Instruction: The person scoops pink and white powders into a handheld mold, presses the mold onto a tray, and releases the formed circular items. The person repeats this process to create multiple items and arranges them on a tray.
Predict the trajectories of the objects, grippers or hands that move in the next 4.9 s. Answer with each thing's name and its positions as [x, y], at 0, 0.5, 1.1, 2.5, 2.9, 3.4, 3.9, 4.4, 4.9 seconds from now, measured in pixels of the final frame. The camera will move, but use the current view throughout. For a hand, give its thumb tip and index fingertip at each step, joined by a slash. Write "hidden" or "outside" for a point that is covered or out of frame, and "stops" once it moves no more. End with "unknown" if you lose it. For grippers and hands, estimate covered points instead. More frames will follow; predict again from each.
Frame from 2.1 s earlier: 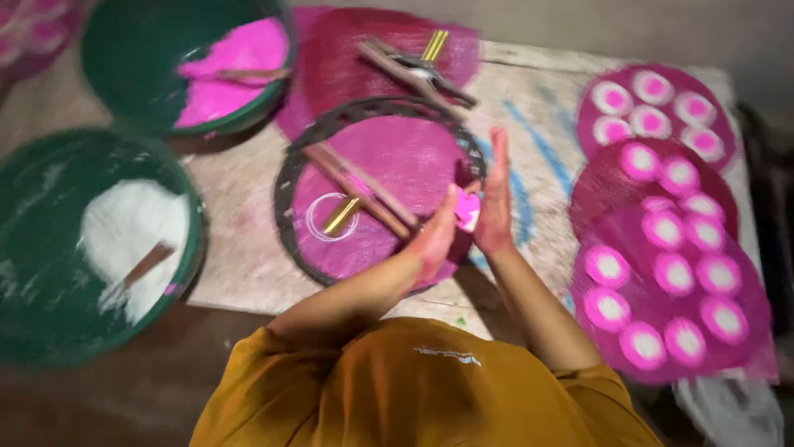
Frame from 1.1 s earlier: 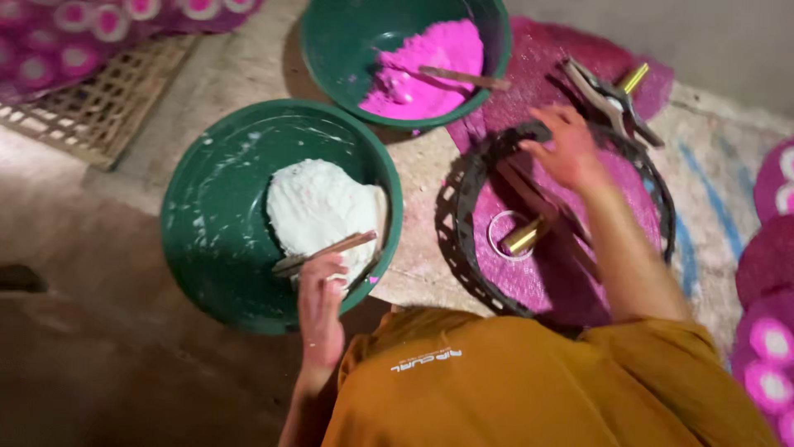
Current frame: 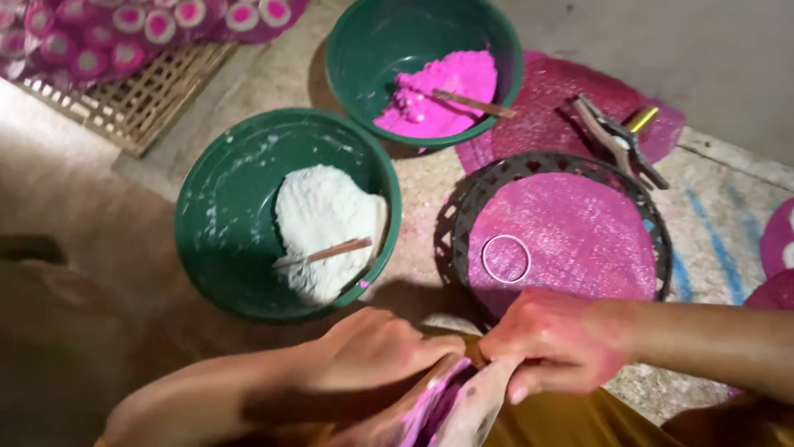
wooden dough press with brass tube: [444, 404] [364, 234] [320, 125] [258, 98] [393, 151] [351, 151] [378, 150] [445, 180] [410, 204]
wooden spatula with pink-stained tip: [465, 101] [465, 101] [462, 67] [471, 119] [468, 145] [465, 159] [453, 184] [533, 187] [525, 213]
left hand: [437, 376]/[460, 349] [310, 266]/[345, 244] [316, 136]/[320, 121] [273, 98]/[271, 83] [388, 150]/[392, 115] [364, 163]/[337, 123] [386, 159]/[374, 128] [446, 190]/[430, 140] [401, 212]/[415, 190]
right hand: [517, 398]/[527, 362] [500, 148]/[497, 150] [474, 64]/[473, 56] [477, 112]/[465, 112] [480, 138]/[463, 125] [473, 179]/[457, 149] [456, 207]/[443, 174] [500, 207]/[491, 190] [516, 222]/[498, 203]

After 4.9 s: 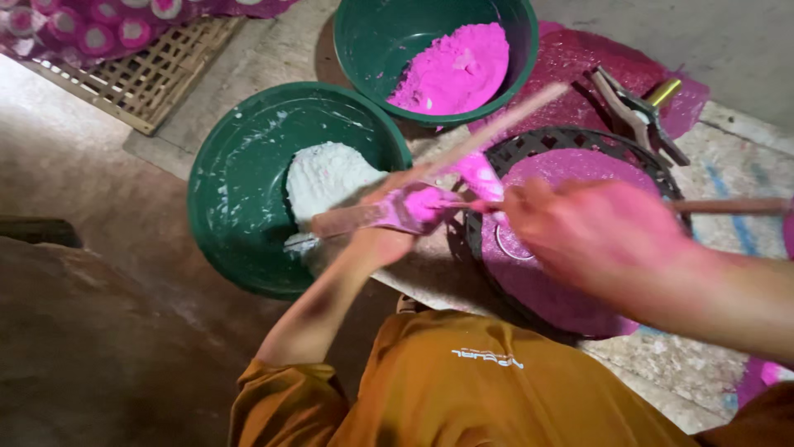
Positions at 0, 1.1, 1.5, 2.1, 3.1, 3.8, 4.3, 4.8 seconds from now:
wooden dough press with brass tube: [422, 199] [384, 145] [305, 117] [609, 219] [654, 230] [617, 211] [587, 209] [584, 192]
wooden spatula with pink-stained tip: [546, 206] [466, 181] [483, 106] [541, 28] hidden hidden hidden hidden
left hand: [416, 209]/[429, 186] [407, 167]/[387, 131] [339, 149]/[338, 130] [539, 264]/[560, 223] [612, 274]/[653, 202] [524, 150]/[536, 140] [491, 150]/[513, 147] [494, 123]/[514, 130]
right hand: [540, 217]/[520, 198] [473, 197]/[463, 165] [504, 125]/[486, 110] outside [759, 287]/[635, 300] [677, 227]/[640, 266] [633, 226]/[619, 269] [621, 215]/[611, 238]

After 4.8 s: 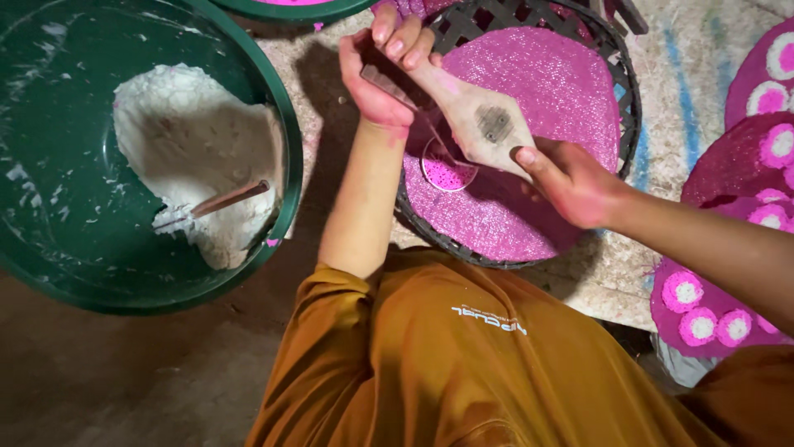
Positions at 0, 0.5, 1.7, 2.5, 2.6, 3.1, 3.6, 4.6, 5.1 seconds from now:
wooden dough press with brass tube: [478, 124] [577, 145] [697, 217] [543, 161] [532, 140] [512, 137] [501, 124] [646, 160] [681, 197]
white plastic ring: [449, 163] [449, 163] [479, 127] [492, 163] [492, 163] [492, 163] [492, 163] [460, 155] [478, 97]
left hand: [347, 38]/[376, 45] [424, 64]/[475, 63] [456, 169]/[469, 142] [436, 26]/[499, 48] [422, 20]/[465, 51] [403, 42]/[430, 72] [396, 10]/[421, 48] [461, 193]/[481, 117] [568, 192]/[616, 91]
right hand: [522, 150]/[515, 170] [630, 168]/[594, 201] [739, 292]/[633, 266] [584, 185]/[551, 224] [582, 160]/[563, 210] [550, 159]/[549, 194] [533, 150]/[526, 162] [668, 243]/[609, 230] [641, 293]/[624, 270]

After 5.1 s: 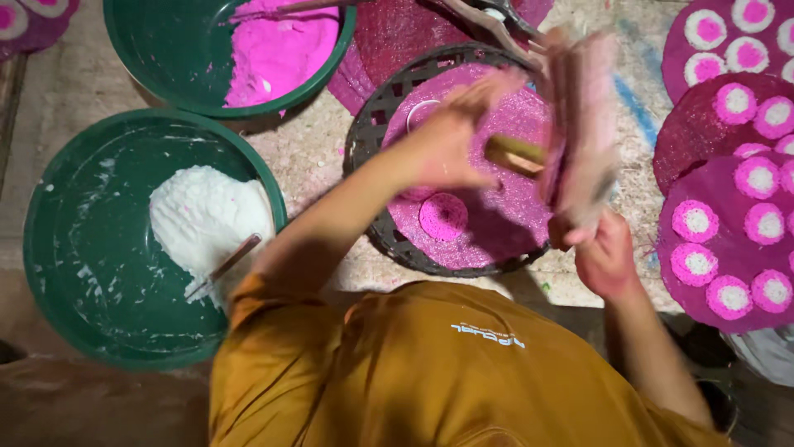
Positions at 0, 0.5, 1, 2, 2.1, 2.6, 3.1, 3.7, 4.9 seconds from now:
wooden dough press with brass tube: [571, 143] [432, 372] [196, 311] [75, 68] [65, 65] [75, 54] [25, 63] [187, 159] [245, 175]
wooden spatula with pink-stained tip: [298, 7] [298, 7] [298, 7] [234, 64] [241, 69] [266, 76] [260, 91] [308, 98] [414, 144]
left hand: [490, 171]/[492, 78] [416, 359]/[426, 322] [192, 351]/[223, 331] [118, 73]/[95, 59] [107, 66]/[72, 49] [114, 51]/[70, 33] [58, 57]/[26, 44] [222, 181]/[203, 142] [280, 187]/[245, 143]
right hand: [564, 235]/[559, 222] [503, 379]/[488, 308] [364, 292]/[361, 246] [237, 58]/[222, 54] [243, 62]/[232, 56] [279, 80]/[230, 65] [259, 98]/[231, 76] [249, 153]/[212, 146] [311, 208]/[290, 188]

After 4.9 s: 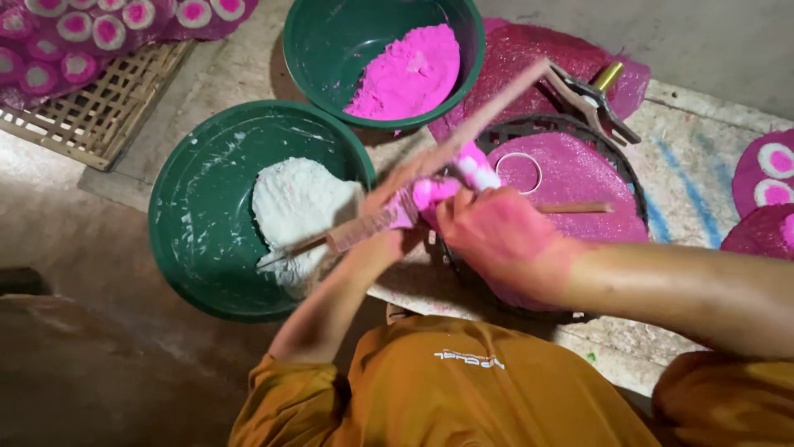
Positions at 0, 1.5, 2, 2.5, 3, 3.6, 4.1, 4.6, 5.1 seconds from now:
wooden dough press with brass tube: [419, 186] [337, 126] [489, 264] [582, 286] [706, 297] [663, 264] [598, 245] [545, 214] [523, 207]
white plastic ring: [517, 173] [517, 173] [517, 173] [517, 173] [517, 173] [502, 222] [506, 220] [495, 217] [495, 217]
wooden spatula with pink-stained tip: [540, 207] [441, 89] [463, 83] [463, 83] [463, 83] hidden hidden hidden hidden
left hand: [437, 205]/[437, 163] [351, 170]/[359, 150] [487, 270]/[495, 249] [549, 298]/[568, 274] [492, 183]/[484, 160] [488, 269]/[482, 224] [509, 220]/[494, 175] [457, 149]/[471, 145] [438, 156]/[456, 153]
right hand: [477, 229]/[462, 208] [442, 64]/[443, 8] [605, 309]/[562, 226] [618, 367]/[584, 307] [662, 370]/[647, 327] [635, 334]/[620, 305] [632, 309]/[580, 296] [593, 228]/[580, 273] [559, 220]/[569, 264]

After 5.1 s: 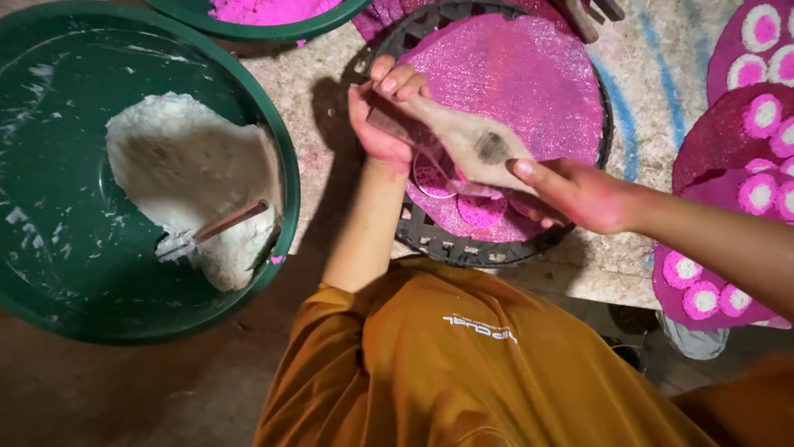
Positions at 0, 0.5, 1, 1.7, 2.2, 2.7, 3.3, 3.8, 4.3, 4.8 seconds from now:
wooden dough press with brass tube: [474, 149] [453, 134] [480, 119] [680, 185] [670, 204] [632, 197] [478, 165] [473, 153] [471, 167] [517, 140]
white plastic ring: [437, 173] [437, 173] [437, 173] [455, 112] [442, 145] [446, 181] [444, 187] stops
black woven tray with pink mat: [486, 134] [486, 134] [486, 134] [486, 134] [501, 149] [504, 152] [512, 161] stops
left hand: [351, 89]/[376, 79] [339, 52]/[353, 59] [358, 40]/[402, 29] [454, 139]/[433, 55] [392, 177]/[407, 142] [436, 215]/[444, 194] [341, 79]/[388, 105] [353, 74]/[388, 101] [358, 93]/[384, 119] [445, 180]/[430, 122]
right hand: [520, 164]/[531, 210] [493, 161]/[488, 184] [523, 146]/[513, 141] [718, 267]/[639, 208] [696, 283]/[627, 225] [666, 269]/[589, 239] [525, 172]/[531, 214] [514, 167]/[520, 179] [510, 173]/[517, 197] [566, 177]/[533, 168]

